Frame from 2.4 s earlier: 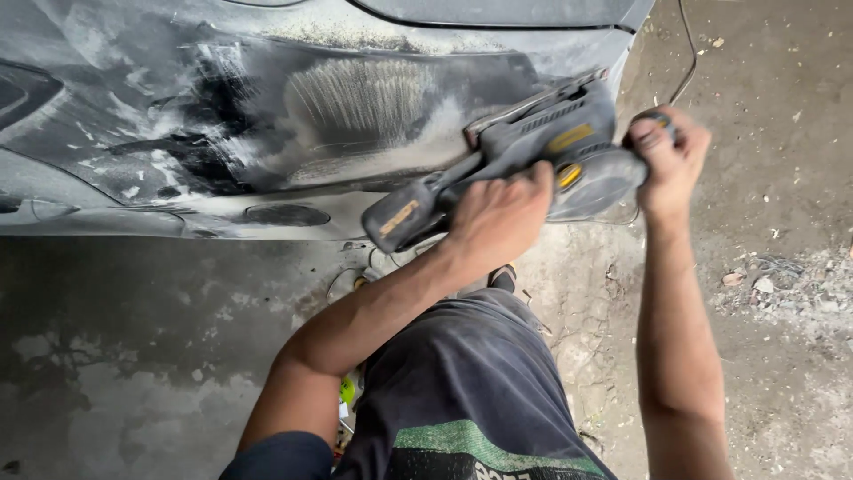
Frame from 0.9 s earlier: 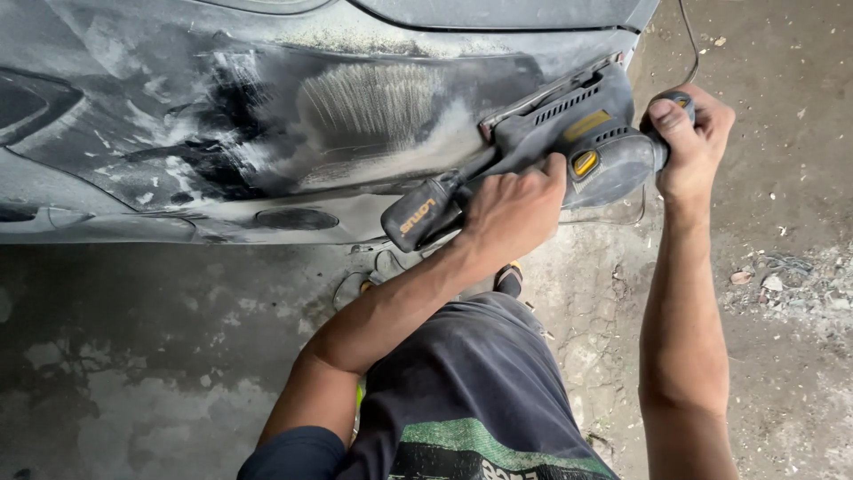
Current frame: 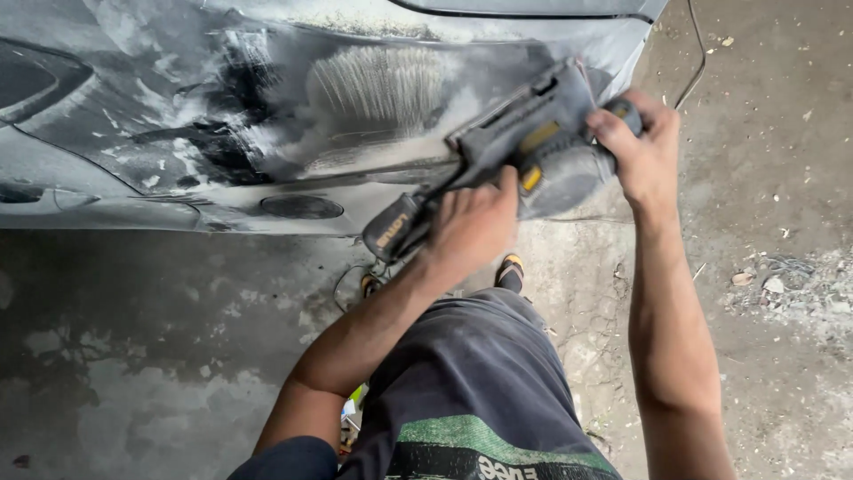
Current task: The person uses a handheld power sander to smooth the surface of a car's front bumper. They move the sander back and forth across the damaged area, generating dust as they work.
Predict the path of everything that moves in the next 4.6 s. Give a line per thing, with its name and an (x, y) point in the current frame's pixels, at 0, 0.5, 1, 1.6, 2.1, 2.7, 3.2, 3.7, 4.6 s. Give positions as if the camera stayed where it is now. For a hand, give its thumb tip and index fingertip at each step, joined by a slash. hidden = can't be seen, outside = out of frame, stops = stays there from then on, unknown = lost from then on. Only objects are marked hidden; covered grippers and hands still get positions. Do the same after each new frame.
grey and yellow power sander: (514, 160) (546, 131) (550, 171) (500, 132) (415, 205) (464, 207) (565, 171) (509, 197) (556, 190)
left hand: (503, 209)/(501, 165) (540, 178)/(541, 140) (539, 217)/(545, 182) (499, 185)/(490, 143) (400, 252)/(410, 219) (453, 245)/(459, 226) (558, 214)/(563, 192) (509, 242)/(507, 221) (558, 233)/(560, 206)
right hand: (593, 123)/(599, 131) (656, 74)/(652, 94) (650, 140)/(644, 150) (600, 79)/(602, 93) (479, 201)/(490, 200) (540, 200)/(545, 200) (666, 143)/(644, 154) (601, 179)/(591, 185) (650, 158)/(631, 167)

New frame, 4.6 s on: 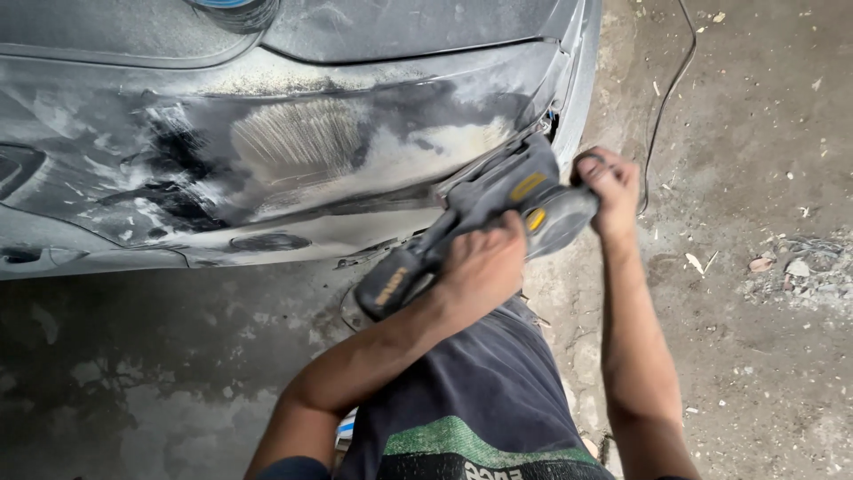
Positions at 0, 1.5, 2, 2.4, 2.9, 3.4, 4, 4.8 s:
grey and yellow power sander: (498, 207) (476, 189) (458, 201) (464, 202) (498, 163) (503, 151) (470, 166) (408, 213)
left hand: (502, 250)/(503, 222) (479, 232)/(478, 207) (463, 249)/(462, 225) (466, 242)/(470, 213) (497, 207)/(500, 187) (501, 197)/(506, 177) (470, 209)/(474, 185) (404, 249)/(407, 230)
right hand: (587, 167)/(575, 175) (568, 154)/(562, 160) (547, 171)/(545, 176) (555, 170)/(552, 178) (599, 130)/(588, 139) (613, 117)/(599, 128) (573, 129)/(568, 141) (471, 195)/(484, 196)

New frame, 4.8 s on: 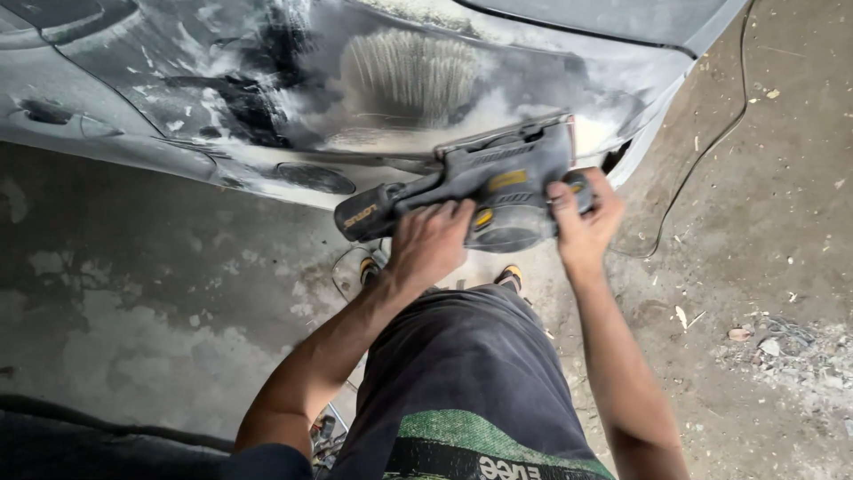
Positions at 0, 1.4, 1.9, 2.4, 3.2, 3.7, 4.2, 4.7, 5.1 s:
grey and yellow power sander: (477, 189) (448, 202) (580, 195) (434, 195) (383, 198) (545, 201) (509, 197) (353, 185) (364, 193)
left hand: (458, 224)/(467, 206) (462, 267)/(465, 236) (581, 285)/(579, 250) (452, 262)/(444, 239) (410, 260)/(405, 239) (548, 271)/(551, 246) (508, 269)/(503, 243) (389, 250)/(377, 228) (393, 248)/(385, 223)
right hand: (557, 186)/(561, 191) (421, 260)/(501, 198) (555, 253)/(665, 197) (400, 262)/(465, 193) (357, 276)/(415, 200) (516, 285)/(633, 224) (477, 265)/(513, 217) (326, 264)/(353, 188) (335, 266)/(371, 186)

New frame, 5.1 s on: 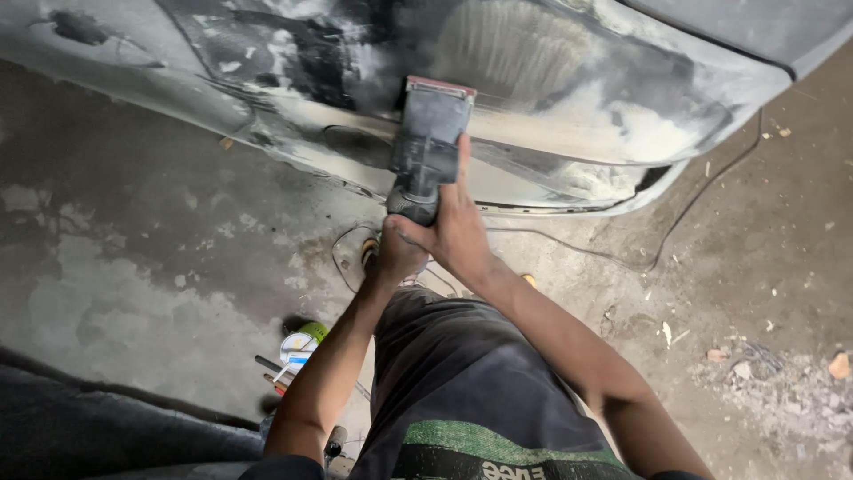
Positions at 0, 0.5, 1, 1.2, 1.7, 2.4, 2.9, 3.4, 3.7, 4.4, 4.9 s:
grey and yellow power sander: (428, 152) (588, 183) (620, 173) (547, 162) (410, 137) (466, 120) (469, 118) (472, 128) (451, 161) (419, 131) (384, 126)
left hand: (444, 216)/(439, 188) (570, 250)/(575, 222) (592, 252)/(588, 226) (527, 236)/(526, 212) (426, 205)/(417, 182) (473, 206)/(459, 192) (475, 207)/(462, 208) (479, 216)/(469, 205) (471, 238)/(459, 224) (453, 204)/(435, 179) (420, 195)/(402, 175)
right hand: (388, 225)/(441, 144) (556, 249)/(592, 207) (600, 234)/(635, 192) (511, 229)/(549, 191) (374, 212)/(420, 133) (427, 200)/(516, 115) (433, 205)/(498, 124) (434, 213)/(504, 128) (422, 231)/(489, 151) (394, 207)/(453, 121) (358, 202)/(415, 114)

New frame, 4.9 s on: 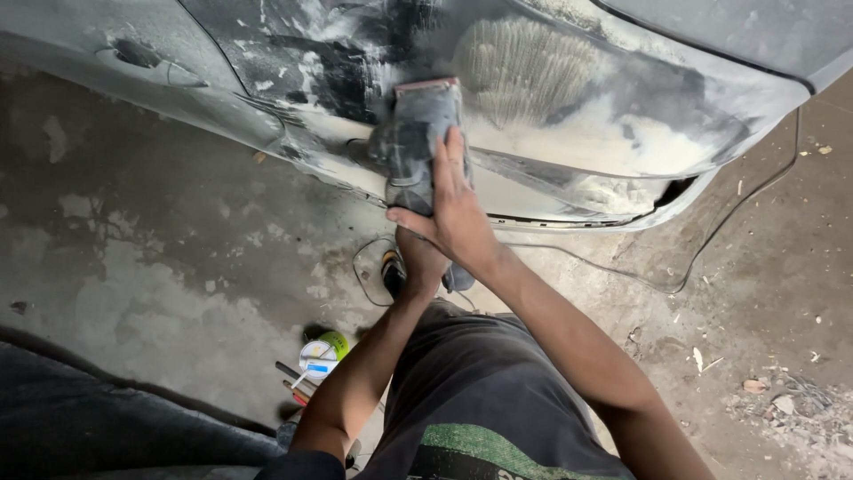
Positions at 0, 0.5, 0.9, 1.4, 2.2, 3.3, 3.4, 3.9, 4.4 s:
grey and yellow power sander: (420, 147) (536, 181) (474, 168) (436, 154) (464, 170) (495, 173) (491, 163) (463, 177) (458, 163)
left hand: (451, 212)/(434, 194) (533, 256)/(527, 239) (486, 238)/(472, 221) (455, 228)/(444, 211) (439, 222)/(445, 177) (463, 209)/(487, 176) (457, 192)/(480, 164) (431, 210)/(454, 178) (429, 195)/(446, 163)
right hand: (393, 218)/(451, 136) (498, 248)/(556, 182) (441, 237)/(495, 169) (400, 228)/(472, 146) (475, 212)/(548, 153) (543, 226)/(577, 199) (539, 213)/(574, 184) (507, 227)/(539, 193) (505, 210)/(540, 176)

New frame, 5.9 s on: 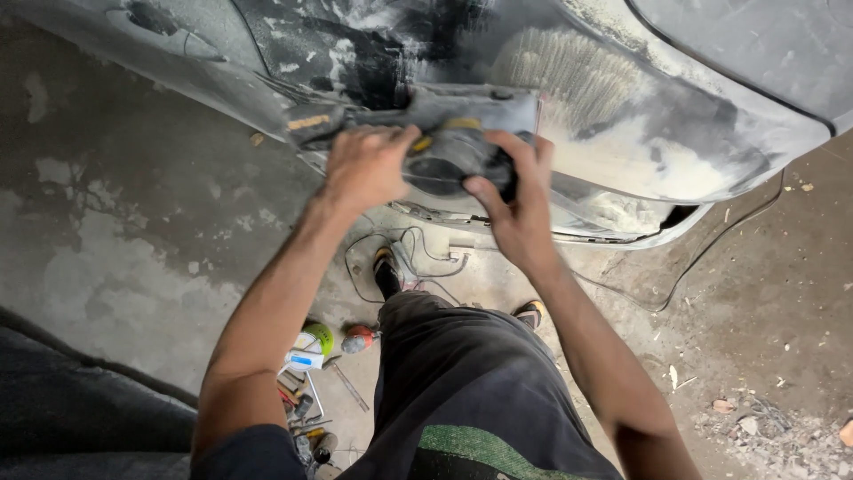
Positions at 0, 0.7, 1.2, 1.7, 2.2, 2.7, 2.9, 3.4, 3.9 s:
grey and yellow power sander: (437, 136) (445, 163) (492, 184) (365, 146) (464, 167) (498, 73) (497, 49) (492, 144) (506, 37)
left hand: (407, 175)/(415, 139) (409, 212)/(416, 166) (460, 213)/(479, 186) (347, 191)/(345, 157) (426, 199)/(439, 176) (468, 110)/(470, 78) (451, 93)/(465, 52) (450, 173)/(470, 147) (452, 86)/(475, 37)
right hand: (466, 182)/(492, 136) (469, 204)/(485, 152) (537, 231)/(562, 190) (384, 184)/(399, 140) (505, 200)/(534, 168) (593, 61)/(609, 55) (593, 26)/(607, 26) (567, 147)/(578, 144) (604, 23)/(618, 28)

